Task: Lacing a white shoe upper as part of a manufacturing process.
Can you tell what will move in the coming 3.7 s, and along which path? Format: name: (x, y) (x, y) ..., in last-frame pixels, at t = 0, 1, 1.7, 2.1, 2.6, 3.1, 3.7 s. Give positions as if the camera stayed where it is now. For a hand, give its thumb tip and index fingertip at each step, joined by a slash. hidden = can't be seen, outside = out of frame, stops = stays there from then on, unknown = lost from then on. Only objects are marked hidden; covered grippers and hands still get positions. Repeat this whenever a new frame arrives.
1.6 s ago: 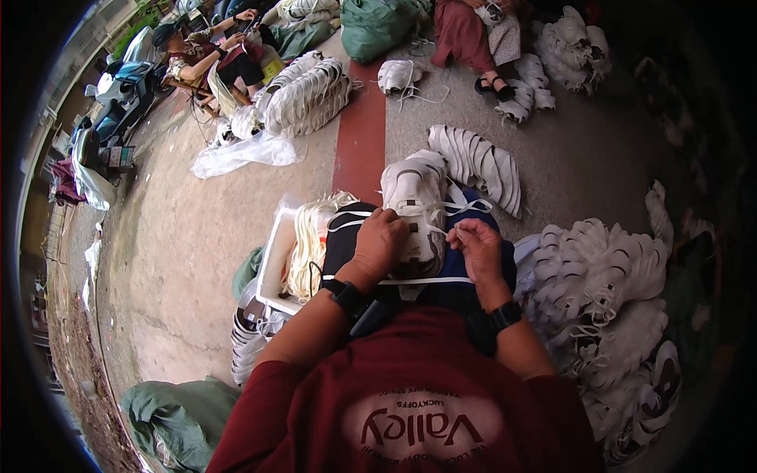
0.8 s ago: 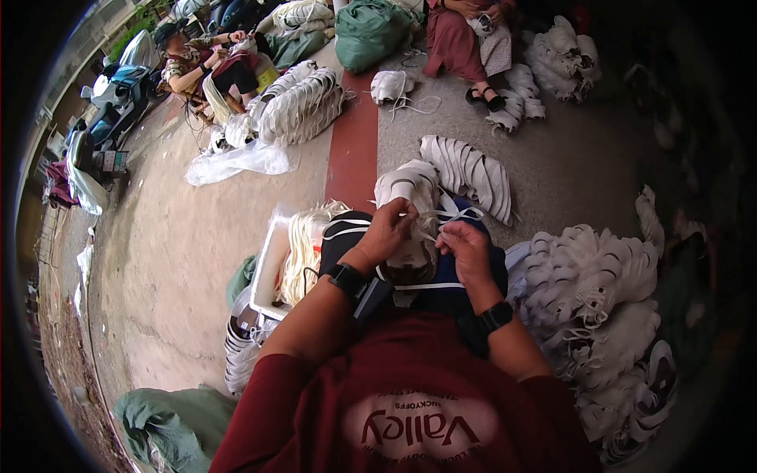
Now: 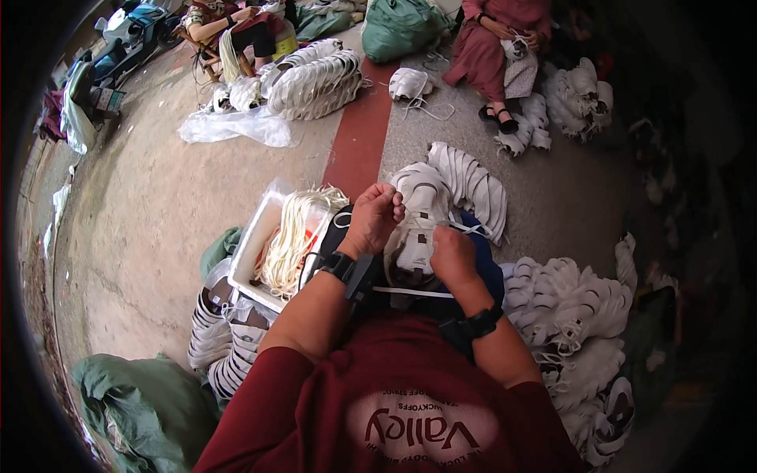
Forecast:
left hand: (391, 190)/(393, 191) (386, 195)/(386, 197) (397, 211)/(390, 198) (409, 242)/(406, 240) (405, 241)/(404, 234) (396, 248)/(396, 241) (398, 238)/(394, 232)
right hand: (438, 244)/(437, 242) (439, 242)/(439, 243) (436, 241)/(434, 238) (434, 242)/(433, 238) (425, 242)/(431, 235) (424, 234)/(428, 231) (468, 220)/(462, 228)

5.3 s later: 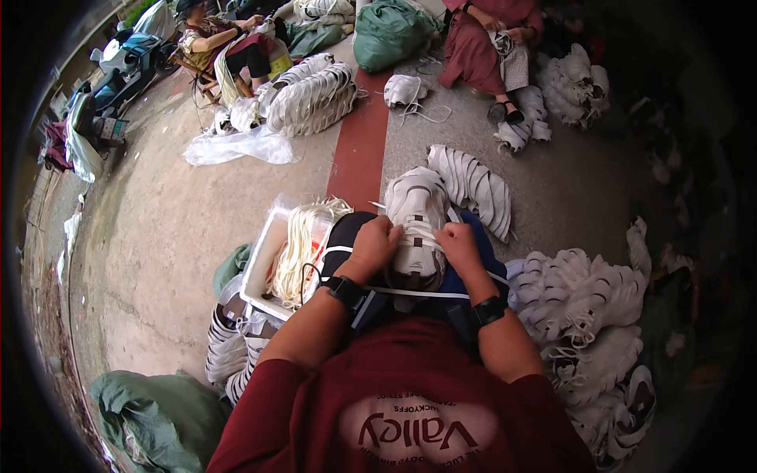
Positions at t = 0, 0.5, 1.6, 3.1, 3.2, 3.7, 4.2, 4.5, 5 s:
left hand: (399, 228)/(388, 233) (357, 229)/(349, 228) (401, 249)/(403, 232) (407, 245)/(405, 240) (406, 249)/(402, 240) (365, 238)/(366, 233) (244, 263)/(243, 262) (233, 283)/(230, 284) (389, 247)/(385, 252)
right hand: (435, 231)/(440, 241) (482, 245)/(487, 240) (441, 232)/(451, 236) (452, 248)/(444, 241) (454, 254)/(442, 247) (475, 246)/(473, 244) (570, 277)/(569, 277) (575, 292)/(576, 290) (441, 243)/(446, 247)

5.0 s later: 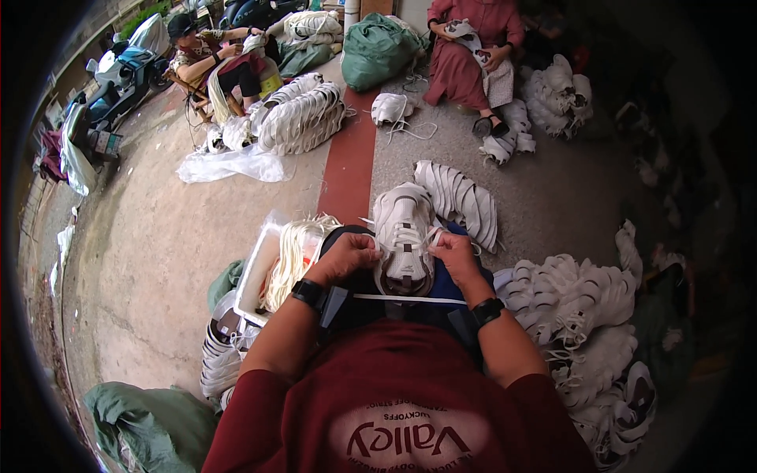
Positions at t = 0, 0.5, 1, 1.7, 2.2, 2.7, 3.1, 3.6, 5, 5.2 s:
white flat shoelace: (407, 241) (405, 242) (403, 239) (395, 238) (392, 239) (423, 237) (425, 249) (404, 250) (408, 250) (410, 248)
left hand: (379, 258)/(375, 263) (381, 243)/(376, 250) (384, 243)/(383, 250) (393, 254)/(385, 251) (386, 251)/(383, 250) (414, 261)/(412, 256) (374, 267)/(370, 267) (309, 273)/(309, 258) (352, 283)/(351, 289) (383, 266)/(390, 266)
right hand: (429, 253)/(434, 257) (422, 246)/(429, 247) (423, 259)/(427, 251) (403, 255)/(397, 247) (407, 250)/(406, 250) (461, 232)/(458, 236) (497, 239)/(497, 243) (484, 275)/(489, 260) (458, 276)/(462, 280) (427, 257)/(432, 257)

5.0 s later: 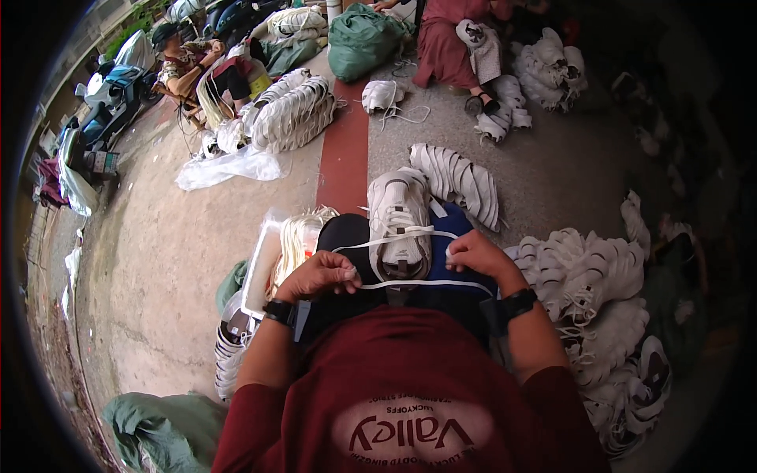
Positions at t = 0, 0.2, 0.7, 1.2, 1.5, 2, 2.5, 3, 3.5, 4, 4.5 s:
left hand: (349, 271)/(349, 277) (379, 252)/(387, 252) (388, 253)/(388, 259) (419, 247)/(418, 251) (420, 245)/(417, 247) (377, 242)/(376, 251) (378, 234)/(379, 232) (382, 236)/(382, 233) (386, 247)/(385, 238) (384, 252)/(382, 241) (385, 256)/(377, 242)
right hand: (458, 257)/(462, 261) (425, 240)/(430, 240) (420, 238)/(426, 240) (424, 245)/(430, 243) (426, 244)/(430, 244) (416, 243)/(423, 245) (398, 247)/(394, 246) (400, 247)/(394, 243) (410, 260)/(408, 260) unknown

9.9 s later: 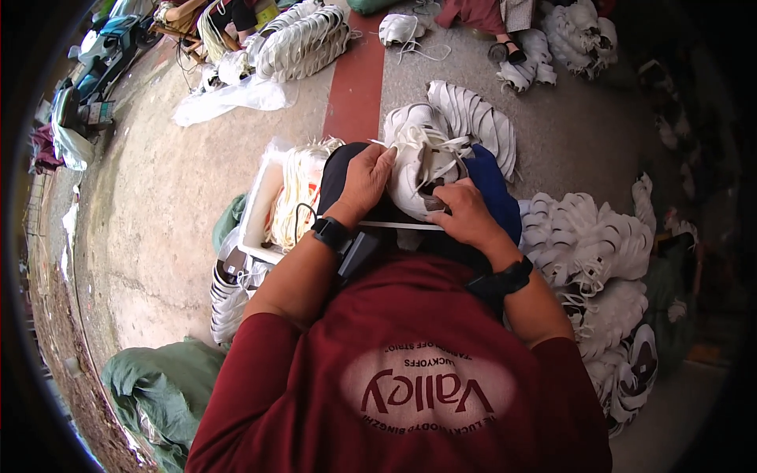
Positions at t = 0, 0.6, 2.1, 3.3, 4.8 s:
white shoe upper with dark tongue tabs: (423, 171) (529, 163) hidden hidden hidden
stack of white shoe uppers: (408, 118) (419, 152) (411, 151) (422, 165) (419, 160)
white flat shoelace: (405, 226) (405, 226) (405, 226) (420, 233) (410, 172)
left hand: (396, 154)/(392, 165) (422, 216)/(429, 203) (427, 210)/(425, 186) (401, 167)/(403, 157) (388, 175)/(383, 168)
right hand: (428, 220)/(438, 208) (539, 164)/(545, 145) (442, 188)/(435, 179) (445, 230)/(450, 209) (435, 181)/(437, 186)

